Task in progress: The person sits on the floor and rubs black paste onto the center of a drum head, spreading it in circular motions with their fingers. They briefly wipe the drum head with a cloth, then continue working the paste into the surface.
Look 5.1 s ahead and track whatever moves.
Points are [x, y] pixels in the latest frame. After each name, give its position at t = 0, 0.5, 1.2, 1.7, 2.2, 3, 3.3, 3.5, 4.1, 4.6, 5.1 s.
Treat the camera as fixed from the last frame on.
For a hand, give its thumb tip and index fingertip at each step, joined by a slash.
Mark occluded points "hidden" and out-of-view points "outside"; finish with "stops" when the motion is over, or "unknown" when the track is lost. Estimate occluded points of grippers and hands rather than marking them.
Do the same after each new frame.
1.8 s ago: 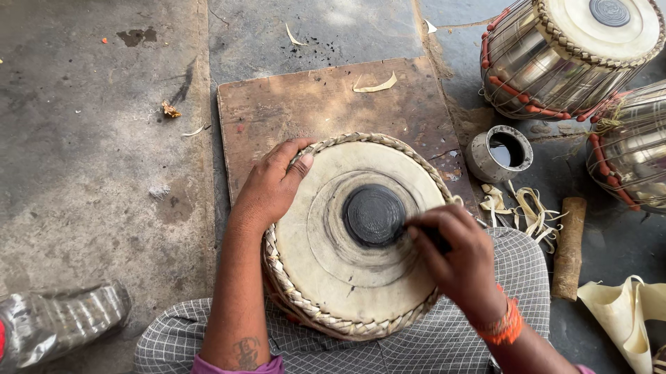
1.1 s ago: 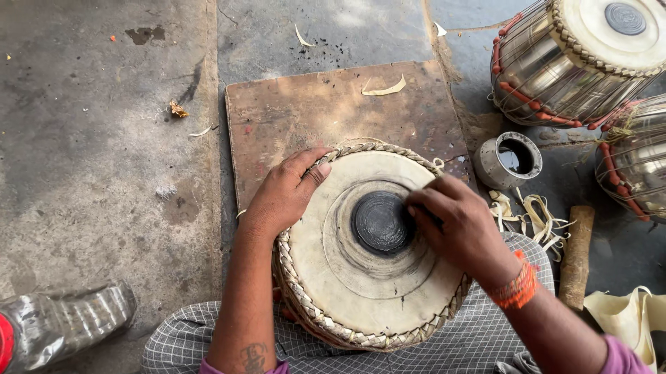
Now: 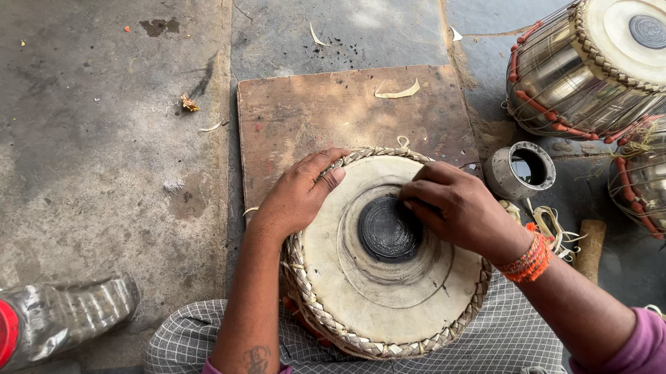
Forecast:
small dark scraping blade: [421, 205] [442, 213] [429, 223] [425, 194] [423, 220] [462, 208] hidden hidden hidden hidden hidden
left hand: [343, 171]/[343, 152] [332, 167]/[321, 152] [346, 170]/[345, 153] [336, 162]/[319, 151] [343, 164]/[340, 153] [298, 176]/[289, 170] [295, 175]/[285, 163] [325, 194]/[315, 181] outside [400, 318]/[423, 346] outside/[353, 367]
right hand: [408, 209]/[403, 194] [427, 215]/[425, 204] [412, 221]/[410, 208] [406, 199]/[406, 188] [410, 220]/[404, 208] [454, 202]/[452, 191] [465, 202]/[468, 186] [540, 288]/[532, 270] outside/[582, 363] outside/[525, 353] [563, 365]/[555, 328]

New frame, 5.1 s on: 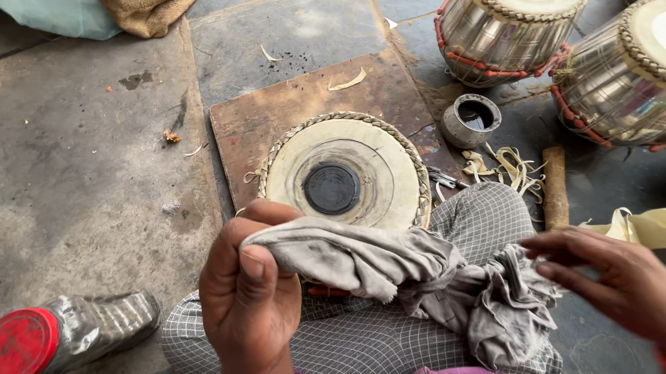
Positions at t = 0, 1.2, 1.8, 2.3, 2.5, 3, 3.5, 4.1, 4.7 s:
tabla drum with braided rim and black center: [343, 190] [345, 208] [340, 202] [343, 201] [344, 203] [347, 200] [350, 188] [350, 188] [345, 195]
grey cloth rag: [427, 275] [423, 224] [404, 216] [409, 229] [434, 202] [454, 236] [531, 264] [507, 269] [423, 275]
left hand: [251, 250]/[291, 250] [295, 156]/[292, 139] [294, 159]/[295, 141] [292, 160]/[293, 144] [291, 160]/[294, 146] [272, 182]/[262, 164] [421, 210]/[424, 224] [419, 185]/[414, 208] [273, 160]/[261, 148]
right hand: [537, 271]/[527, 244] [372, 161]/[339, 151] [386, 193]/[357, 182] [401, 220]/[378, 200] [408, 233]/[382, 209] [462, 207]/[435, 188] [487, 208]/[463, 202] [514, 254]/[482, 234] [386, 209]/[371, 187]

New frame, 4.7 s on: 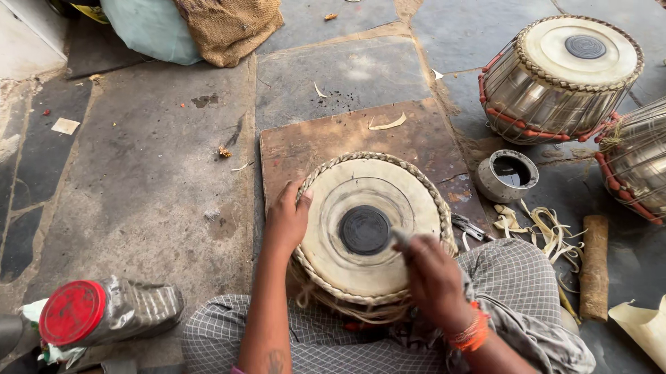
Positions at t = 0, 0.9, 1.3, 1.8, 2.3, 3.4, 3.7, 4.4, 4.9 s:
tabla drum with braided rim and black center: [371, 231] [374, 243] [379, 245] [379, 246] [370, 234] [368, 222] [368, 222] [365, 232] [359, 237]
grey cloth rag: [432, 322] [478, 305] [464, 314] [511, 300] [477, 303] [490, 330] [505, 348] [457, 292] [448, 265]
left hand: [311, 189]/[301, 176] [324, 193]/[329, 176] [323, 198]/[328, 182] [321, 197]/[324, 183] [304, 222]/[288, 201] [508, 293]/[489, 287] [482, 319]/[479, 317] [313, 172]/[298, 167] [329, 188]/[329, 172]
right hand: [408, 251]/[396, 229] [434, 247]/[407, 230] [447, 272]/[421, 246] [447, 297]/[424, 267] [485, 285]/[462, 271] [508, 336]/[503, 271] [583, 322]/[548, 320] [430, 191]/[420, 170] [388, 211]/[359, 201]

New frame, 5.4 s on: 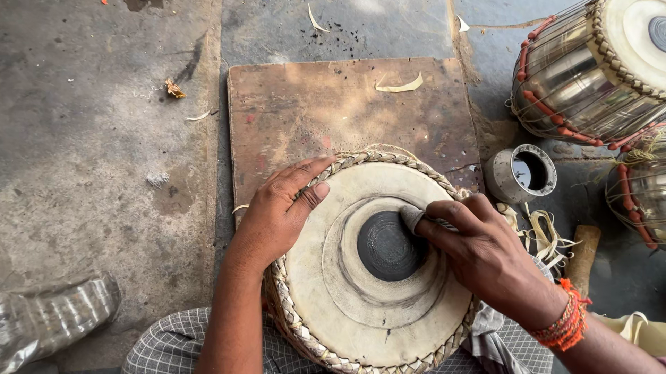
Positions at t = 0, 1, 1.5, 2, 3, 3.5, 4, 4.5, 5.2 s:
grey cloth rag: [491, 332] [486, 326] [492, 332] [509, 265] [502, 267] [501, 314] [490, 276] [509, 319] [500, 344]
left hand: [329, 187]/[328, 160] [329, 163]/[315, 137] [328, 175]/[327, 149] [323, 176]/[324, 158] [321, 176]/[322, 158] [323, 175]/[322, 157] [321, 169]/[321, 150] [315, 169]/[316, 151] [316, 177]/[308, 144]
right hand: [442, 250]/[415, 224] [465, 208]/[457, 207] [416, 202]/[401, 186] [431, 260]/[415, 233] [408, 271]/[401, 247] [385, 203]/[381, 185] [366, 268]/[357, 247] [528, 334]/[511, 307] [462, 210]/[458, 197]

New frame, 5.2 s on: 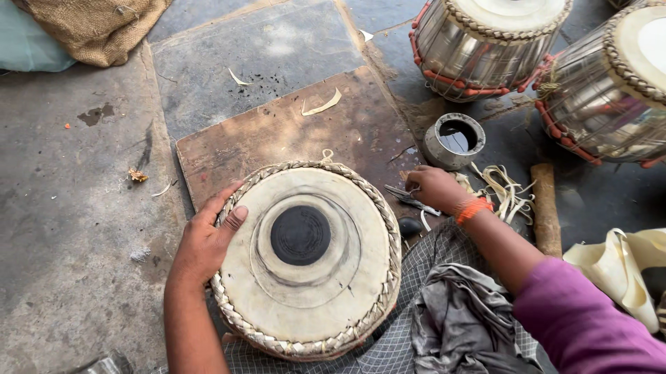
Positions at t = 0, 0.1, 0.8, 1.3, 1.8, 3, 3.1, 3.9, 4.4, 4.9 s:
tabla drum with braided rim and black center: [306, 260] [307, 262] [310, 263] [311, 262] [312, 263] [312, 261] [312, 262] [322, 255] [316, 254] [322, 253]
small dark scraping blade: hidden hidden [460, 139] [461, 134] hidden [461, 132] [461, 129] [466, 120] stops
left hand: [247, 209]/[239, 184] [246, 211]/[238, 185] [251, 217]/[243, 191] [250, 222]/[242, 196] [252, 216]/[244, 191] [253, 216]/[245, 189] [254, 216]/[244, 187] [261, 206]/[251, 181] [257, 204]/[249, 177] [249, 196]/[247, 177]
right hand: [402, 193]/[395, 183] [396, 197]/[391, 174] [453, 130]/[449, 125] [447, 129]/[448, 120] [450, 107]/[463, 123] [447, 127]/[450, 120] [447, 121]/[452, 114] [454, 118]/[455, 108] [446, 119]/[451, 108] [452, 118]/[455, 105]

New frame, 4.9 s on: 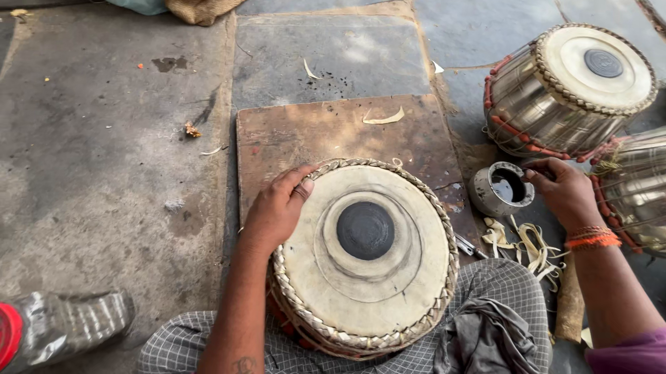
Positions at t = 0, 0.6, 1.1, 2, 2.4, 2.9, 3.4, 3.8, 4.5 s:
tabla drum with braided rim and black center: [364, 257] [372, 261] [375, 259] [374, 253] [379, 257] [377, 258] [373, 254] [378, 259] [376, 260]
small dark scraping blade: [529, 172] [406, 200] [404, 206] [430, 219] [423, 205] [422, 200] [402, 197] [396, 205] [413, 229]
left hand: [313, 181]/[313, 163] [331, 183]/[329, 167] [332, 182]/[330, 168] [319, 180]/[304, 160] [352, 191]/[344, 157] [379, 193]/[345, 156] [300, 168]/[300, 167] [335, 183]/[336, 169] [332, 184]/[333, 170]
right hand: [517, 168]/[522, 157] [396, 205]/[389, 193] [392, 210]/[384, 200] [417, 224]/[414, 210] [412, 207]/[407, 195] [412, 203]/[407, 192] [392, 205]/[386, 192] [384, 208]/[374, 198] [402, 234]/[395, 222]

